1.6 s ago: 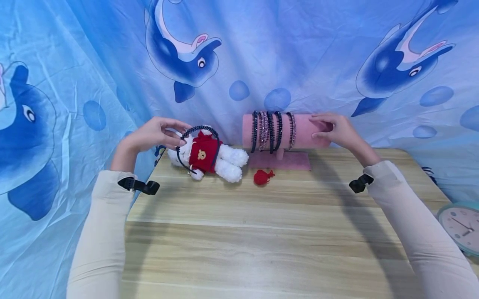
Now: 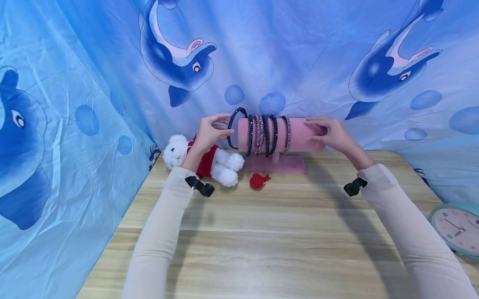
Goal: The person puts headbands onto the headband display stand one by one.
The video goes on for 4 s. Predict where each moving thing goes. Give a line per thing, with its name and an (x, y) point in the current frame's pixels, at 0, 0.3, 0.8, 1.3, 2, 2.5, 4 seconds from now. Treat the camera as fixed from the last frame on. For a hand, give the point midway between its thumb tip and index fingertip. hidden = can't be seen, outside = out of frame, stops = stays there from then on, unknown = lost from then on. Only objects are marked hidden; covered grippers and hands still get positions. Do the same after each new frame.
black toothed headband: (234, 115) (239, 123) (240, 127) (241, 129) (242, 130) (245, 130) (249, 131)
left hand: (228, 122) (235, 126) (237, 128) (236, 127) (237, 127) (241, 130) (245, 130)

